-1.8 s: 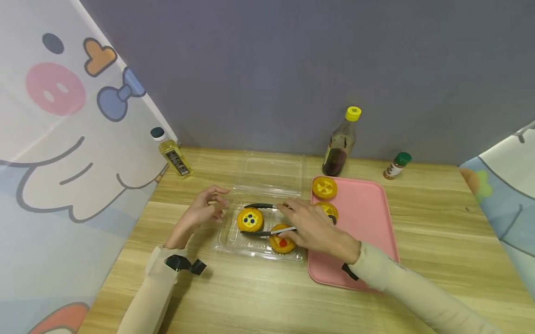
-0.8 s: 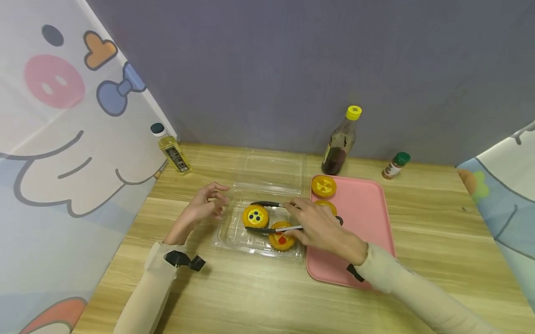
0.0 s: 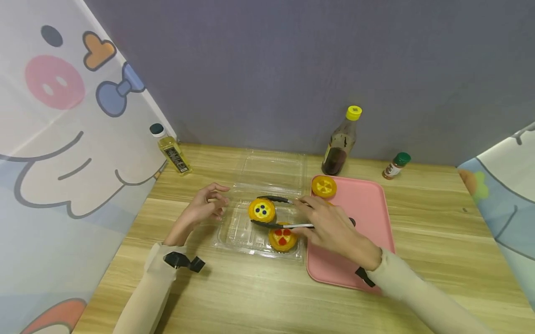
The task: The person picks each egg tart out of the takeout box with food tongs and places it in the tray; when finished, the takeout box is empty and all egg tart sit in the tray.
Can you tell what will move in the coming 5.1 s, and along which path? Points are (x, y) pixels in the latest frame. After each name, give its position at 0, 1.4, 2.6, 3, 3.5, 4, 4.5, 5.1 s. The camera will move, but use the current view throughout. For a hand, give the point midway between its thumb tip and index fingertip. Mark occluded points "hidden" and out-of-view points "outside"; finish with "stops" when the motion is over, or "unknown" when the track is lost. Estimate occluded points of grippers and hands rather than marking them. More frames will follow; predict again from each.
black-tipped metal food tongs: (297, 215) (390, 205) (389, 203) (384, 203) (356, 205) (330, 207) (320, 215) (319, 219)
egg tart with blueberries: (262, 211) (354, 189) stops
right hand: (291, 218) (394, 209) (393, 206) (386, 207) (357, 210) (327, 214) (316, 220) (313, 225)

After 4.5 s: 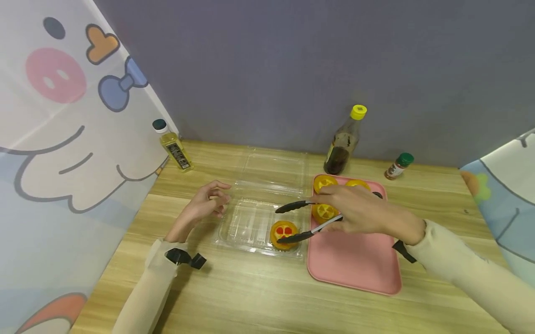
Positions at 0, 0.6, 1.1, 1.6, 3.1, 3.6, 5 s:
black-tipped metal food tongs: (323, 214) (321, 218) (314, 212) (315, 216) (310, 220) (330, 222) (398, 233)
egg tart with red fruit: (284, 235) (283, 234) (274, 221) (274, 221) (275, 217) (289, 211) (359, 214)
right hand: (319, 220) (315, 225) (309, 218) (309, 221) (307, 226) (327, 226) (404, 241)

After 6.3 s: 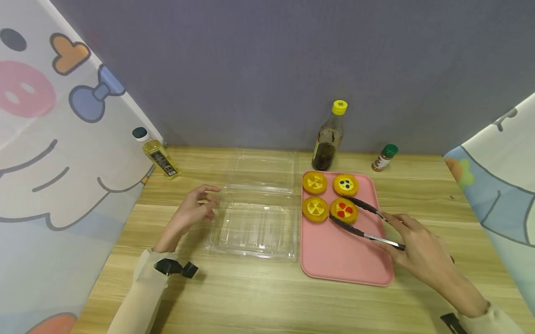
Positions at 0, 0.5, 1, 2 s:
black-tipped metal food tongs: (380, 226) (400, 223) (423, 214) (419, 218)
right hand: (385, 234) (407, 228) (428, 220) (427, 219)

